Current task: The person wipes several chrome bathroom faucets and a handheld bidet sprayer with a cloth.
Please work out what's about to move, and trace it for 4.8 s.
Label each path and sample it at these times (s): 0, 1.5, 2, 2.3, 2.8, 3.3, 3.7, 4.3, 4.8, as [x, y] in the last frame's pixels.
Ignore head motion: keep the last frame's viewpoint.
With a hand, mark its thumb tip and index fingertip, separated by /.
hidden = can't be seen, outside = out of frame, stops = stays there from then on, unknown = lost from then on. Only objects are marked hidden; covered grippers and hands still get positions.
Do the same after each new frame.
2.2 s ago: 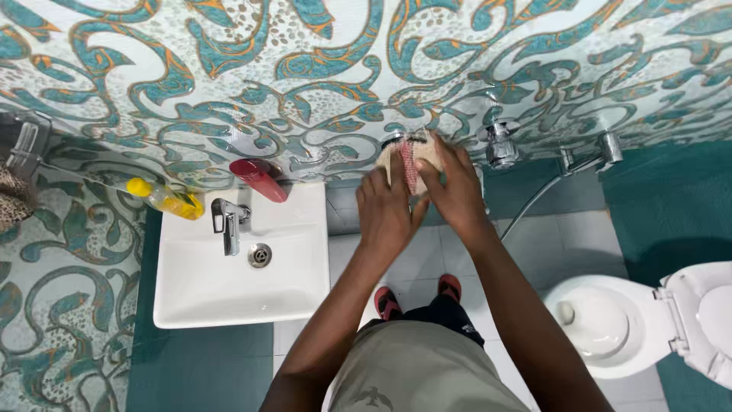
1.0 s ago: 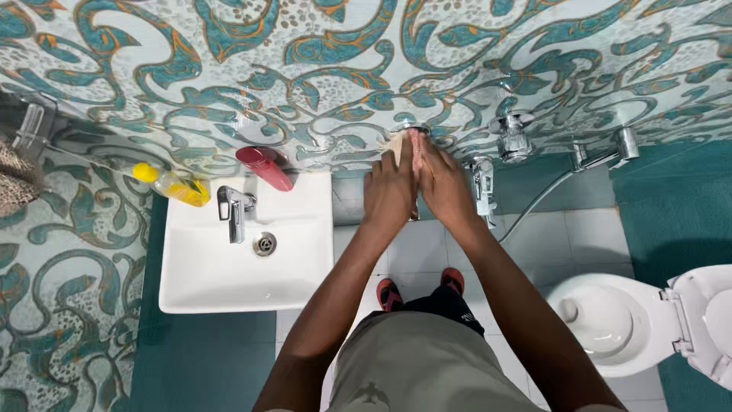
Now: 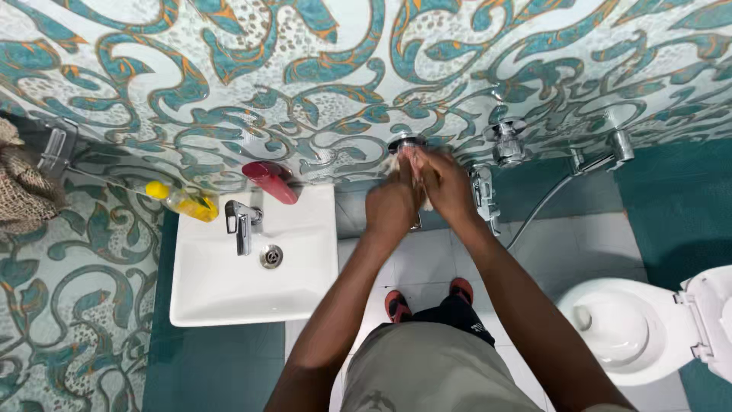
beige woven cloth with red stripe: [411, 162] [406, 155] [419, 224] [476, 212] [503, 146] [491, 133] [512, 169] [508, 167] [494, 150]
left hand: [420, 189]/[401, 157] [406, 171]/[393, 156] [423, 244]/[401, 208] [458, 207]/[446, 174] [519, 190]/[486, 146] [488, 164]/[475, 152] [512, 154]/[474, 140] [514, 158]/[477, 146] [492, 175]/[481, 166]
right hand: [425, 166]/[419, 149] [409, 155]/[418, 156] [421, 221]/[429, 202] [487, 211]/[501, 178] [504, 159]/[508, 158] [491, 140]/[507, 141] [484, 127]/[492, 151] [490, 127]/[482, 145] [503, 154]/[511, 152]

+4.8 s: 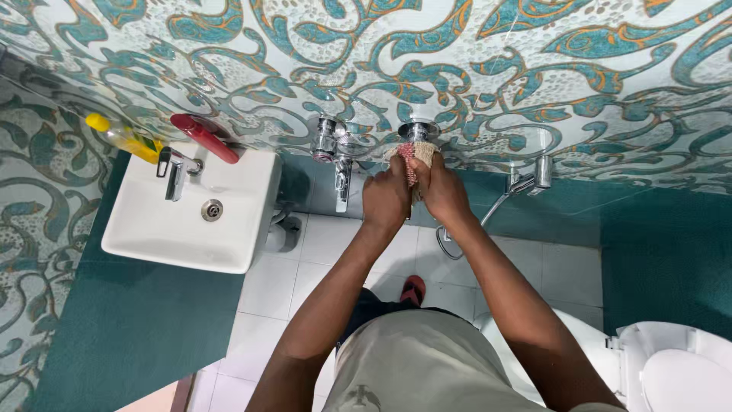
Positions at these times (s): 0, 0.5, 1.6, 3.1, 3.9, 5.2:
beige woven cloth with red stripe: [413, 157] [412, 146] [414, 160] [416, 141] [409, 141] [416, 188]
left hand: [408, 181]/[397, 169] [409, 165]/[388, 129] [413, 174]/[406, 145] [412, 168]/[395, 147] [417, 165]/[392, 142] [421, 160]/[399, 155]
right hand: [415, 162]/[430, 163] [421, 149]/[443, 139] [425, 174]/[421, 146] [413, 149]/[428, 144] [404, 148]/[414, 133] [409, 141]/[418, 160]

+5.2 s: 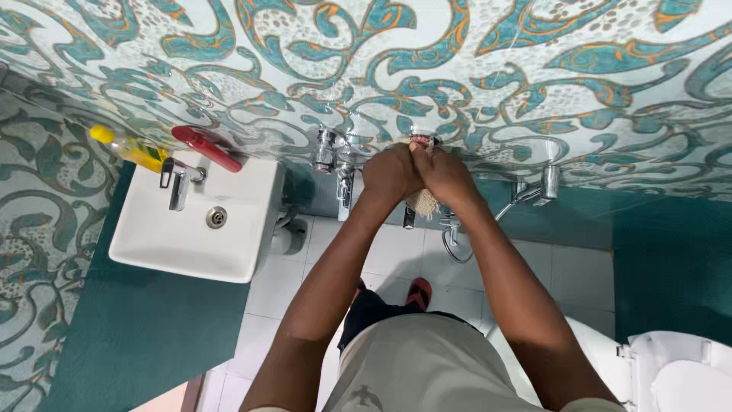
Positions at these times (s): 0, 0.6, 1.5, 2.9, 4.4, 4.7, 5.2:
beige woven cloth with red stripe: [422, 192] [415, 158] [322, 157] [356, 160] [364, 187] [367, 218] [367, 216]
left hand: [426, 164]/[405, 158] [413, 175]/[398, 172] [323, 168]/[279, 137] [359, 191]/[332, 157] [363, 198]/[347, 170] [366, 191]/[356, 179] [362, 190]/[361, 183]
right hand: [413, 145]/[424, 164] [418, 159]/[436, 161] [345, 167]/[360, 144] [352, 163]/[370, 172] [362, 188]/[376, 174] [364, 183]/[369, 188] [368, 183]/[373, 183]

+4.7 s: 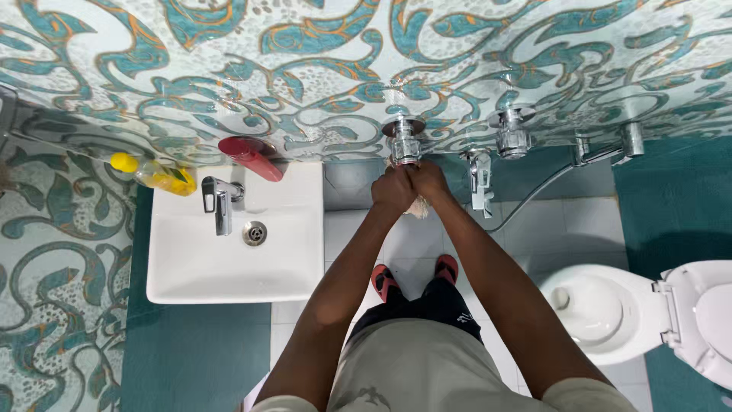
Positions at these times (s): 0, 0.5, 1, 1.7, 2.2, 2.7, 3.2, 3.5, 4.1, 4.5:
beige woven cloth with red stripe: [416, 201] [416, 199] [406, 175] [416, 214] [422, 216] [407, 224] [469, 180] [471, 180] [463, 155] [462, 145]
left hand: [412, 174]/[398, 164] [408, 173]/[404, 167] [409, 191]/[391, 166] [416, 201]/[392, 184] [415, 202]/[403, 188] [413, 232]/[393, 220] [473, 198]/[448, 168] [468, 185]/[450, 165] [469, 169]/[453, 161] [465, 153]/[448, 141]
right hand: [405, 166]/[409, 170] [409, 166]/[412, 164] [413, 178]/[412, 172] [411, 187]/[408, 185] [415, 192]/[420, 191] [408, 222]/[411, 223] [473, 182]/[493, 172] [470, 167]/[469, 176] [466, 156]/[467, 153] [468, 142]/[470, 150]

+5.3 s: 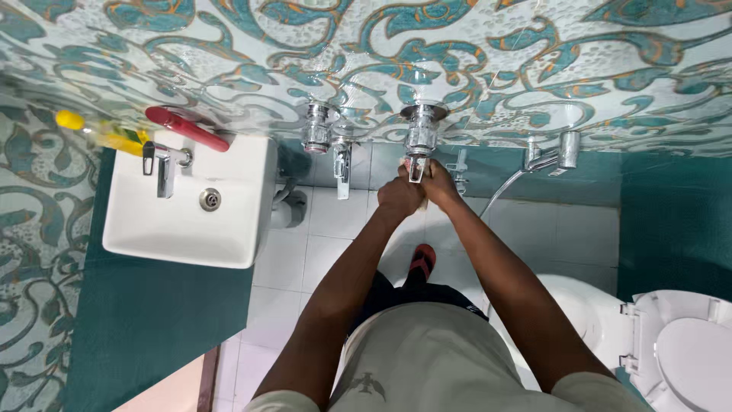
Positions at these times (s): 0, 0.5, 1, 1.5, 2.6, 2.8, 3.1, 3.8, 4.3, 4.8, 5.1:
beige woven cloth with red stripe: [416, 177] [419, 186] [402, 260] [304, 293] [145, 170] [147, 152] [152, 135] [170, 131] [164, 143] [151, 146] [174, 147]
left hand: [420, 187]/[405, 171] [427, 197]/[404, 180] [410, 248]/[403, 235] [292, 300]/[291, 290] [113, 176]/[109, 158] [133, 156]/[99, 132] [147, 126]/[153, 120] [161, 118]/[158, 106] [166, 131]/[165, 122] [159, 147]/[153, 130] [176, 142]/[171, 129]
right hand: [413, 172]/[416, 163] [423, 179]/[417, 184] [394, 246]/[394, 236] [306, 295]/[311, 264] [172, 176]/[183, 139] [172, 165]/[182, 130] [150, 140]/[139, 110] [165, 125]/[166, 113] [156, 138]/[156, 129] [153, 149]/[147, 125] [174, 144]/[174, 130]

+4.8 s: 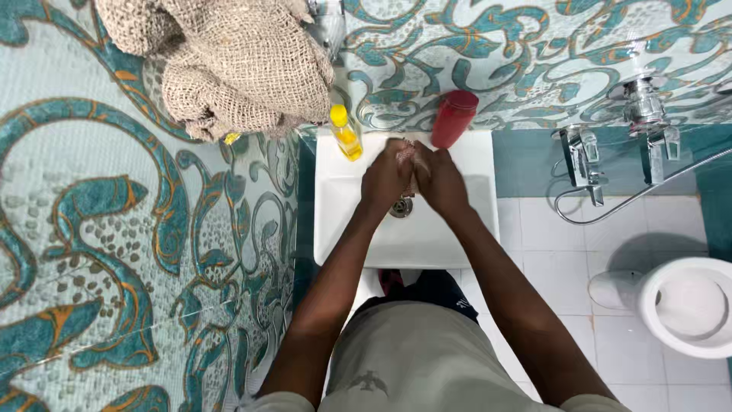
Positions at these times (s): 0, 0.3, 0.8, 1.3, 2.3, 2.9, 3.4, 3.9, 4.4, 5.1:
beige woven cloth with red stripe: [408, 160] [412, 160] [415, 190] [408, 181] [405, 186] [406, 189] [410, 187] [413, 209] [420, 145] [408, 208]
left hand: [409, 161]/[400, 144] [410, 155]/[401, 143] [410, 182]/[411, 170] [404, 175]/[402, 164] [399, 168]/[392, 165] [396, 170]/[396, 155] [405, 168]/[400, 175] [405, 203]/[402, 193] [420, 132]/[410, 133] [405, 211]/[403, 189]
right hand: [420, 163]/[420, 139] [422, 157]/[422, 144] [421, 190]/[420, 172] [415, 182]/[413, 164] [416, 167]/[420, 153] [415, 170]/[418, 144] [420, 170]/[419, 172] [426, 204]/[435, 191] [428, 138]/[424, 132] [414, 205]/[414, 188]

